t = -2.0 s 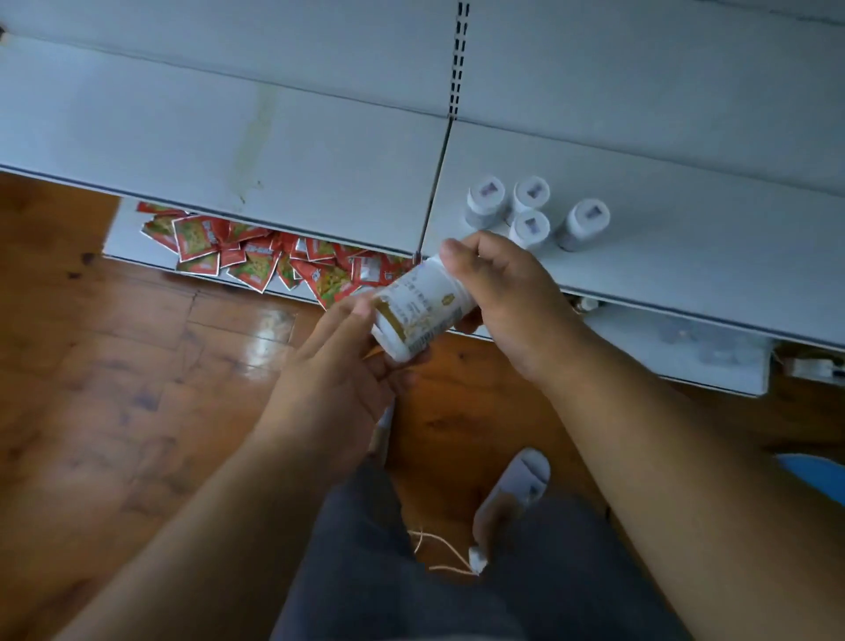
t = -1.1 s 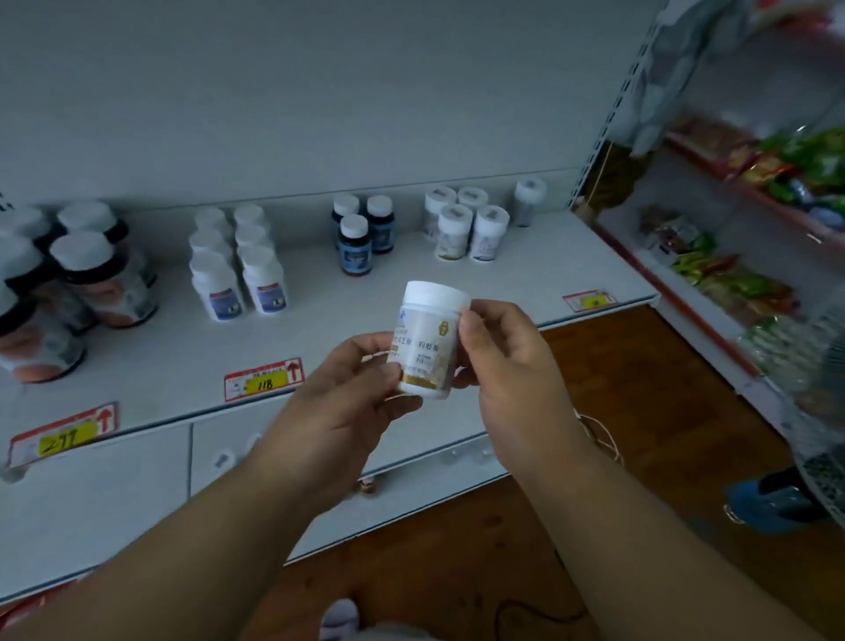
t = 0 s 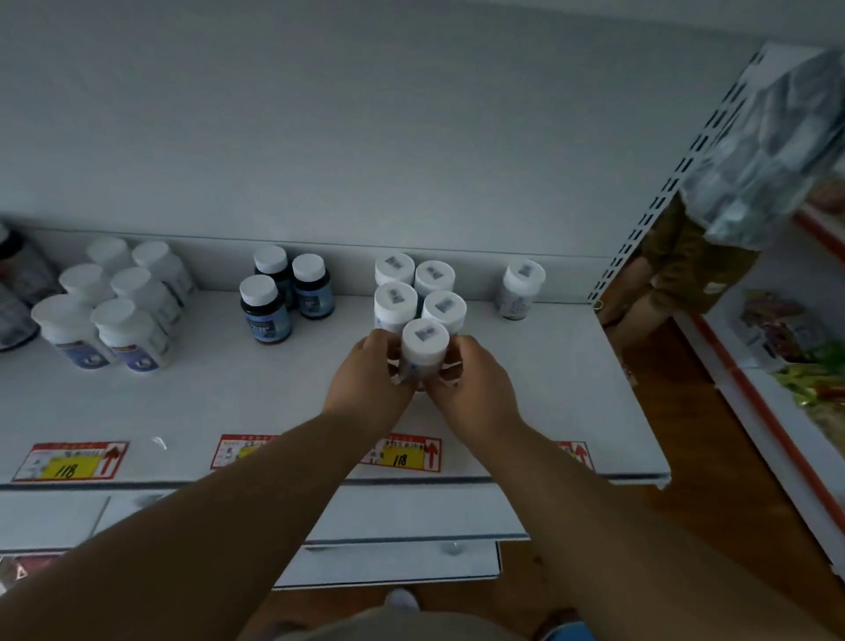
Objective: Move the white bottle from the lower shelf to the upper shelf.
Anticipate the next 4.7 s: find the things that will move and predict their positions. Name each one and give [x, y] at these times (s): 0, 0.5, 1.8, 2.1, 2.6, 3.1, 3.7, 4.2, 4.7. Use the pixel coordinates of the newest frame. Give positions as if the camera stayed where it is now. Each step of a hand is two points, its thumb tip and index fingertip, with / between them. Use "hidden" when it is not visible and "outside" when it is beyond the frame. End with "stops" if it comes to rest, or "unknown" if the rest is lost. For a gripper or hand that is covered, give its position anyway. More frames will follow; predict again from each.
white bottle with gold label: [110, 504] [110, 504] [110, 504] [108, 508] [76, 518] outside outside [309, 435] [383, 355]
left hand: [416, 372]/[405, 350] [387, 390]/[378, 358] [41, 596]/[47, 571] [81, 566]/[84, 547] [65, 558]/[53, 521] outside outside [326, 480]/[316, 434] [389, 386]/[368, 365]
right hand: [420, 373]/[437, 358] [403, 378]/[429, 383] [54, 592]/[66, 566] [119, 518]/[126, 493] [64, 519]/[94, 486] outside outside [322, 440]/[351, 415] [383, 381]/[395, 370]

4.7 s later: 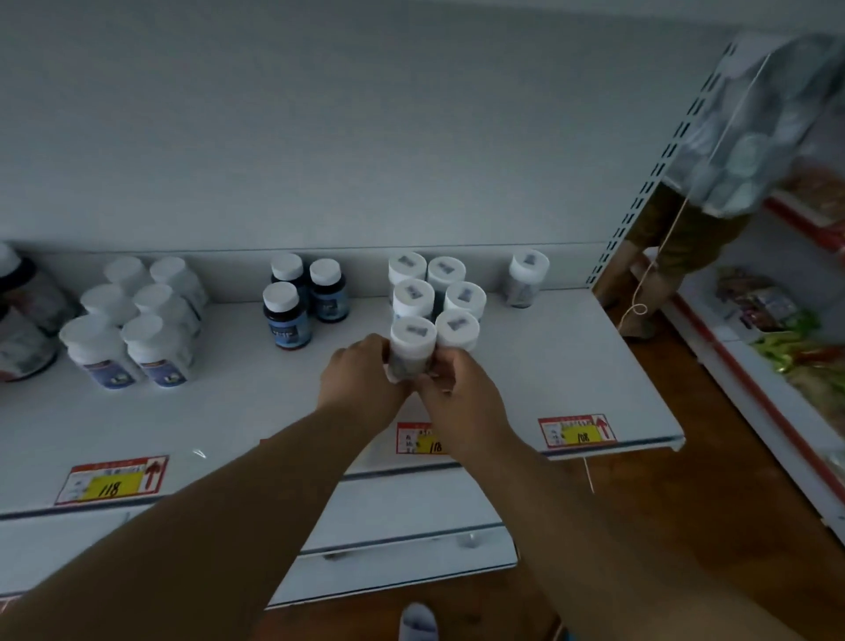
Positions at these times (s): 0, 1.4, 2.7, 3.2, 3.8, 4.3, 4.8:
white bottle with gray label: [197, 532] [197, 532] outside outside [103, 524] [518, 361] [564, 293]
left hand: [417, 378]/[393, 360] outside/[9, 606] outside outside outside/[86, 553] [488, 387]/[500, 373] [555, 312]/[562, 304]
right hand: [414, 372]/[422, 362] [4, 635]/[24, 590] outside outside outside/[82, 475] [513, 365]/[540, 322] [555, 296]/[574, 275]

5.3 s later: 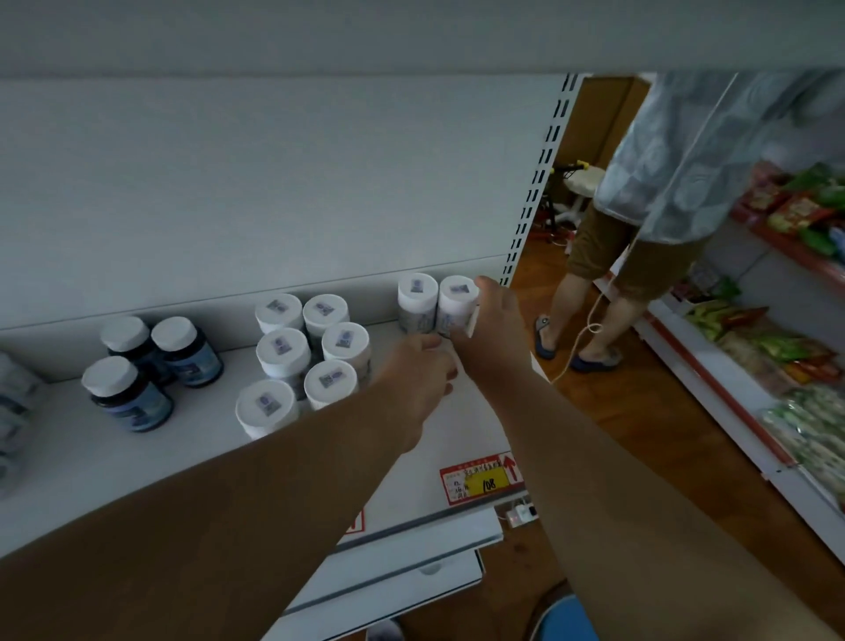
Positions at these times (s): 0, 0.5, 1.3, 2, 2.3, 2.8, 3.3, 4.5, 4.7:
white bottle with gray label: [72, 612] [72, 612] [72, 612] [71, 618] outside outside hidden [420, 395] [436, 363]
left hand: [448, 361]/[444, 338] [268, 474]/[292, 426] outside outside outside outside unknown
right hand: [457, 323]/[475, 287] [319, 437]/[355, 379] outside [75, 625]/[73, 590] outside outside outside [419, 391]/[442, 392] [442, 365]/[449, 364]

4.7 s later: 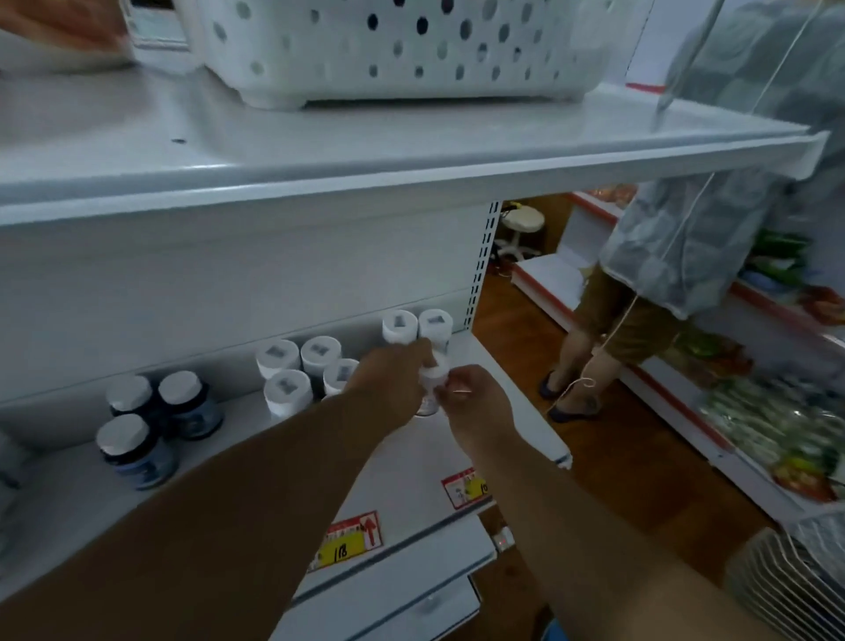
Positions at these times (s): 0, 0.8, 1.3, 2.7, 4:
white bottle with gray label: [430, 383] [425, 361] [363, 413] stops
left hand: [424, 384]/[432, 360] [410, 375]/[424, 352] outside outside outside
right hand: [433, 386]/[439, 384] [424, 381]/[429, 367] [200, 632]/[219, 584] outside outside

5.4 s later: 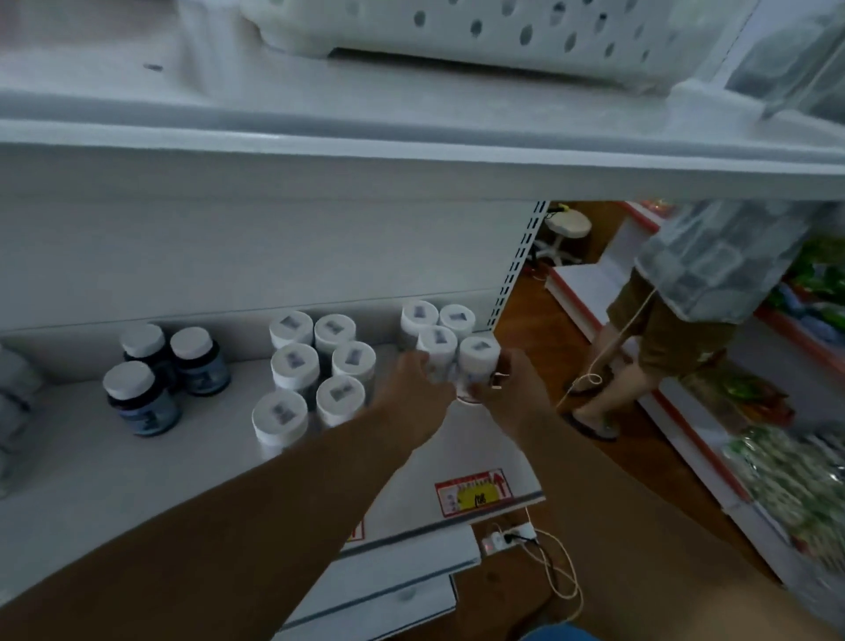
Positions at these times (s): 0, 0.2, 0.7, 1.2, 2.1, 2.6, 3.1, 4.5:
white bottle with gray label: [477, 366] [471, 358] [468, 357] [468, 356] stops
left hand: [444, 386]/[441, 375] [461, 366]/[431, 347] [445, 369]/[422, 341] [441, 361]/[433, 319] [424, 354]/[413, 330] [449, 354]/[419, 326] [438, 343]/[407, 311] [347, 359]/[359, 322]
right hand: [458, 386]/[475, 366] [456, 372]/[467, 352] [467, 337]/[457, 346] [447, 360]/[462, 348] [460, 336]/[460, 330] [460, 339]/[467, 340] [473, 303]/[461, 320] [380, 355]/[374, 351]

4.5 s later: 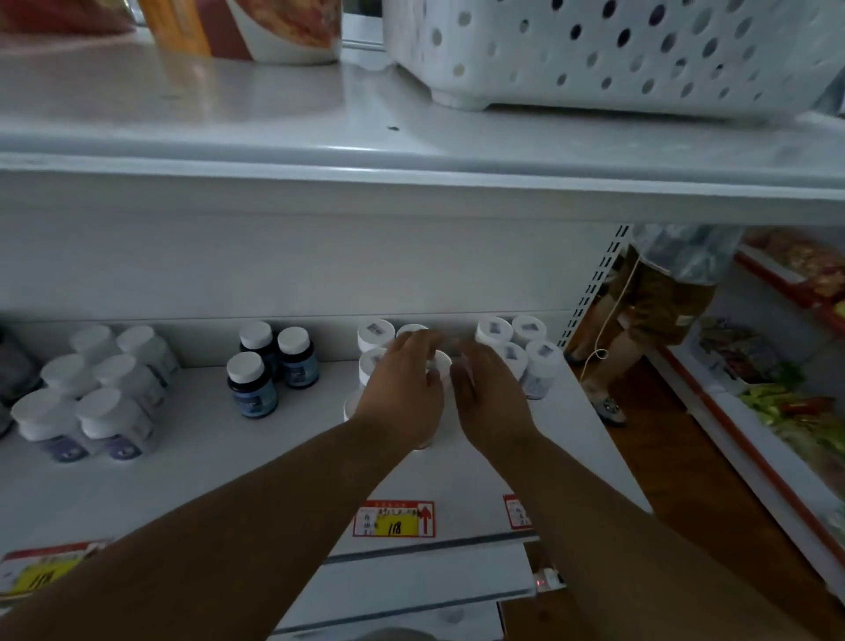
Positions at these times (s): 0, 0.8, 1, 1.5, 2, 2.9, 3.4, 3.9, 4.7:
white bottle with gold label: [371, 407] [371, 407] [371, 407] [369, 413] [363, 408] [354, 419] [348, 418] [345, 423] [358, 414]
left hand: [428, 364]/[440, 332] [370, 365]/[367, 349] [372, 358]/[366, 338] [383, 403]/[363, 359] [377, 401]/[355, 363] [371, 414]/[361, 379] [355, 385]/[353, 383] [387, 420]/[352, 391] [374, 443]/[357, 404]
right hand: [456, 363]/[450, 360] [402, 362]/[408, 362] [399, 356]/[409, 353] [374, 371]/[421, 351] [395, 392]/[426, 351] [410, 416]/[427, 376] [404, 394]/[432, 377] [397, 408]/[431, 386] [396, 437]/[418, 392]

